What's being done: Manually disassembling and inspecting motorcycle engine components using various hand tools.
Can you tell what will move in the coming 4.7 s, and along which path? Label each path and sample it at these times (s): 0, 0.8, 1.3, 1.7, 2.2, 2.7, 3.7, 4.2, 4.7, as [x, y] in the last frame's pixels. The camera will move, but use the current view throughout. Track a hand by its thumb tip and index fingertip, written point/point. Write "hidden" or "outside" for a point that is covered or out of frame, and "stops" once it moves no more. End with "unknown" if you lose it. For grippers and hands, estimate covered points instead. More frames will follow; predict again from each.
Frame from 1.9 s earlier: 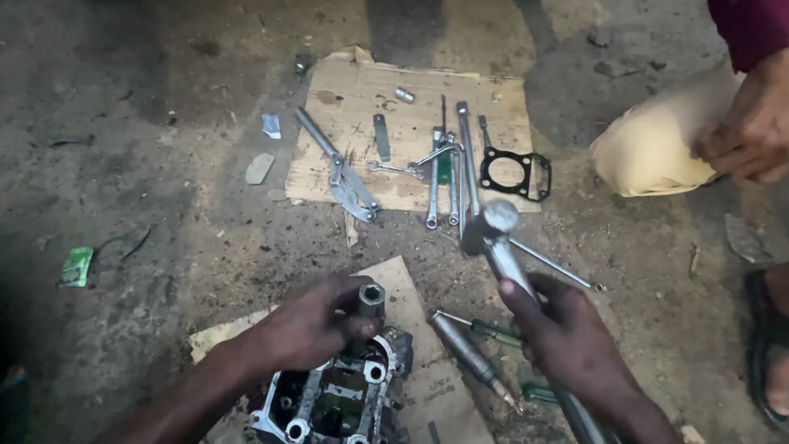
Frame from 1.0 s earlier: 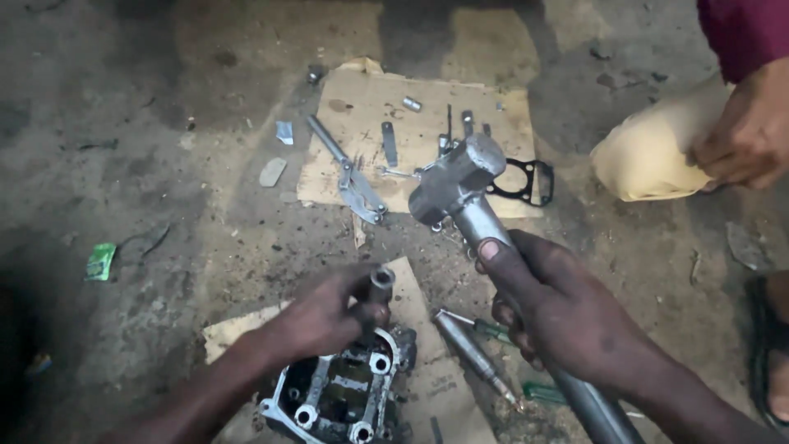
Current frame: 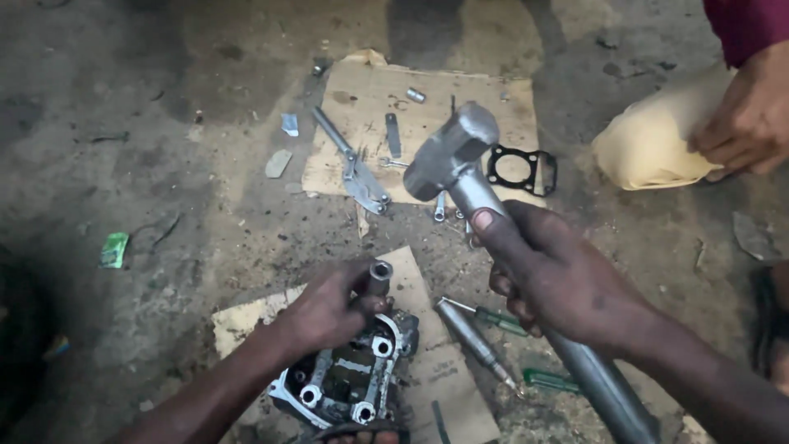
steel hammer: [524, 271] [539, 303] [538, 331] [533, 342] stops
tubular socket wrench: [377, 284] [337, 249] [250, 273] [224, 309] stops
engine cylinder head: [345, 370] [345, 370] [345, 370] [345, 370] [345, 370] [345, 370] [341, 386] [268, 370] [245, 370]
dark valve spring: hidden [365, 329] [365, 329] [319, 302] [252, 264] outside hidden hidden hidden
left hand: [377, 300]/[372, 293] [346, 244]/[344, 246] [274, 276]/[260, 256] [376, 351]/[360, 318] [235, 241]/[253, 244] outside [315, 414]/[337, 340] [279, 390]/[263, 322] [208, 371]/[274, 302]
right hand: [482, 211]/[487, 239] [490, 239]/[504, 258] [504, 350]/[508, 314] [409, 429]/[399, 394] [393, 289]/[401, 278] [81, 231]/[98, 222] [509, 391]/[508, 380] [431, 375]/[440, 354] [364, 420]/[368, 391]

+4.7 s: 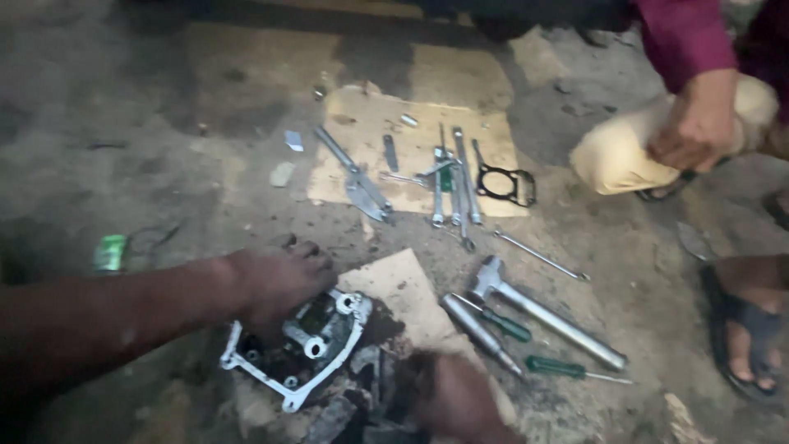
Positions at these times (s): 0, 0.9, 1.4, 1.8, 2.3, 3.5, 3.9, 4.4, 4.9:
engine cylinder head: [300, 339] [316, 314] [356, 328] [344, 361] [338, 303] [335, 316] [342, 316] [339, 316] [334, 312]
green-handled screwdriver: [499, 321] [517, 311] [529, 327] [519, 316] [458, 319] [474, 338] stops
left hand: [274, 333]/[330, 272] [304, 280]/[315, 282] [363, 377]/[325, 307] [345, 335]/[333, 313] [311, 257]/[284, 265] [321, 238]/[318, 242] [323, 236]/[310, 260] [318, 242]/[293, 275] [306, 242]/[275, 266]
right hand: [409, 392]/[408, 366] [513, 335]/[519, 308] [524, 337]/[541, 313] [524, 321]/[521, 305] [449, 326]/[459, 314] [372, 312]/[388, 285] [406, 305]/[376, 320] [399, 308]/[367, 301] [372, 292]/[353, 313]

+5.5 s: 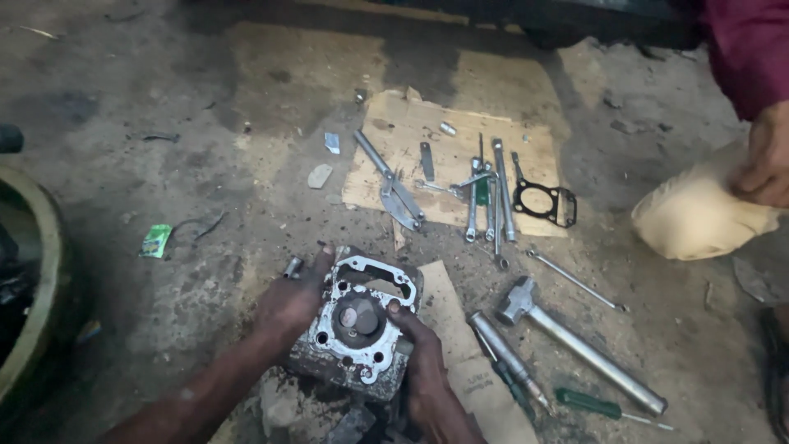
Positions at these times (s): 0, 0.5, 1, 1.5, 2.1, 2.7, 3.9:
steel hammer: [579, 345] [579, 345] [579, 345] [562, 341] [445, 346] [452, 345] [596, 335]
engine cylinder head: [357, 323] [368, 267] [348, 306] [349, 311] [351, 318] [350, 313] [351, 309]
left hand: [329, 252]/[318, 307] [286, 260]/[331, 275] [356, 230]/[335, 257] [337, 235]/[310, 255] [342, 225]/[314, 262] [340, 218]/[319, 259] [392, 268]/[351, 246]
right hand: [394, 306]/[367, 312] [376, 235]/[407, 219] [350, 338]/[365, 291] [533, 331]/[550, 321] [418, 270]/[409, 304] [419, 278]/[407, 320] [409, 356]/[429, 336]

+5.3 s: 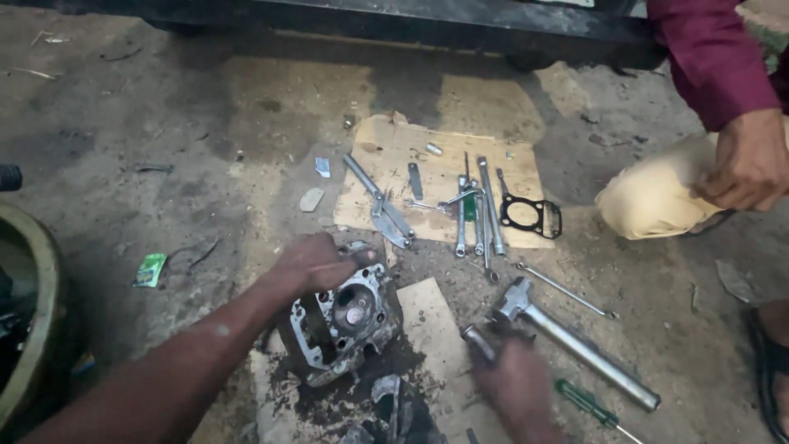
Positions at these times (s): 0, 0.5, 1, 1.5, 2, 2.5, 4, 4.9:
steel hammer: [574, 343] [574, 343] [574, 343] [574, 343] [574, 338] [532, 353] [456, 395] [444, 383]
engine cylinder head: [341, 318] [351, 314] [351, 341] [353, 332] [342, 358] [342, 376] [329, 392] [328, 376]
engine valve: [505, 331] [520, 336] stops
left hand: [377, 252]/[326, 279] [298, 266]/[343, 280] [343, 231]/[319, 262] [357, 277]/[345, 284] [338, 257]/[325, 279] [321, 288]/[322, 309] [293, 299]/[300, 325] [284, 297]/[288, 317]
right hand: [469, 341]/[490, 331] [402, 262]/[379, 298] [364, 302]/[337, 273] [492, 338]/[503, 318] [539, 325]/[553, 326] [524, 300]/[500, 330] [410, 336]/[403, 378] [419, 310]/[400, 352]

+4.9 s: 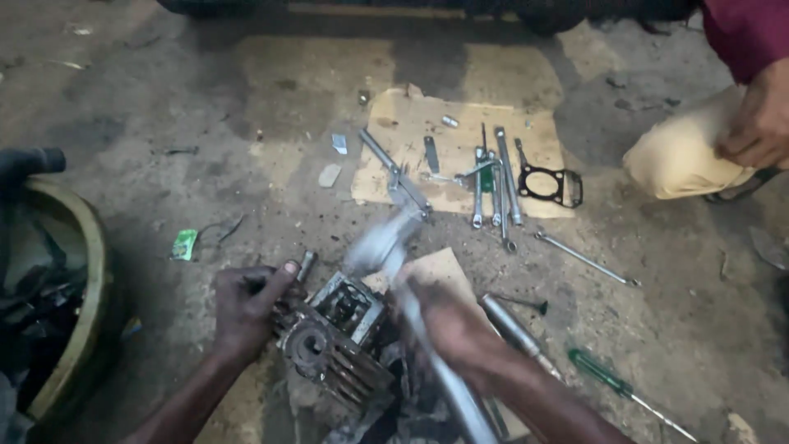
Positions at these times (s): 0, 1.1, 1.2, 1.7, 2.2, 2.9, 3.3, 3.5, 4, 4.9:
steel hammer: [429, 345] [417, 375] [412, 365] [465, 340] [634, 347] [625, 357] [625, 357] [625, 357] [625, 357] hidden
engine cylinder head: [333, 343] [330, 368] [319, 373] [328, 349] [373, 339] [387, 290] [381, 289] [381, 287] [381, 283] [387, 290]
engine valve: [518, 302] [518, 302] [518, 302] [518, 302] [518, 302] [518, 302] [495, 255] [481, 227] [365, 238] [366, 243]
left hand: [290, 269]/[296, 288] [287, 280]/[287, 307] [281, 280]/[285, 306] [299, 279]/[294, 296] [328, 342]/[355, 304] [377, 333]/[378, 263] [372, 339]/[362, 236] [383, 315]/[363, 224] [363, 276]/[361, 229] [357, 266]/[366, 258]
right hand: [415, 279]/[398, 320] [371, 306]/[368, 324] [372, 308]/[372, 342] [441, 282]/[429, 312] [613, 346]/[640, 350] [547, 354]/[550, 326] [537, 305]/[537, 300] [492, 238]/[494, 223] [374, 223]/[375, 221] [365, 233]/[373, 235]

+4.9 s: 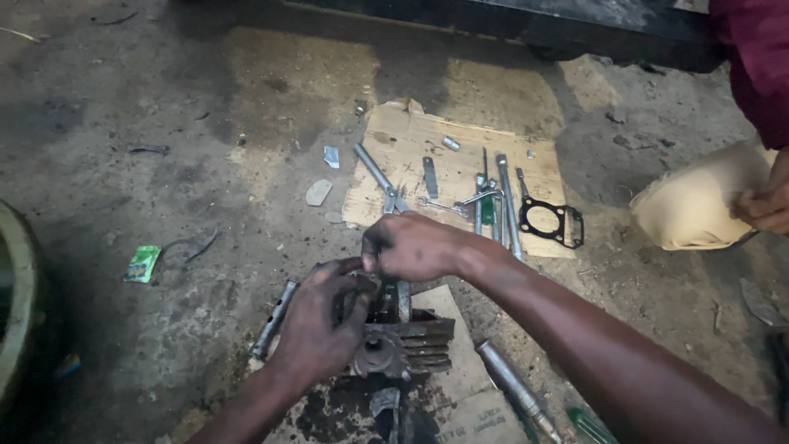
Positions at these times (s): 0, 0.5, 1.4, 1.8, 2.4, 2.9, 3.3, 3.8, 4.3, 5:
steel hammer: hidden hidden [609, 373] [597, 250] [506, 242] [487, 226] [500, 270] [531, 290] [542, 285] [500, 283]
engine cylinder head: [392, 335] [389, 322] [385, 321] [388, 322] [387, 329] [385, 325] [383, 324] [380, 329] [377, 346] [378, 339]
engine valve: [374, 281] [377, 270] [382, 249] [384, 250] [384, 255] [387, 250] [387, 250] [383, 257] hidden hidden
left hand: [359, 306]/[369, 295] [383, 280]/[382, 271] [384, 276]/[376, 266] [382, 280]/[377, 272] [381, 284]/[367, 260] [385, 284]/[382, 272] [381, 285]/[382, 273] [387, 287]/[381, 273] [376, 292]/[377, 272] [382, 286]/[388, 267]
right hand: [372, 270]/[380, 270] [372, 255]/[378, 239] [599, 383]/[617, 372] [524, 189]/[522, 213] [407, 199]/[423, 226] [439, 137]/[435, 153] [447, 158]/[437, 173] [463, 215]/[483, 202] [471, 205]/[487, 202] [442, 193]/[434, 204]

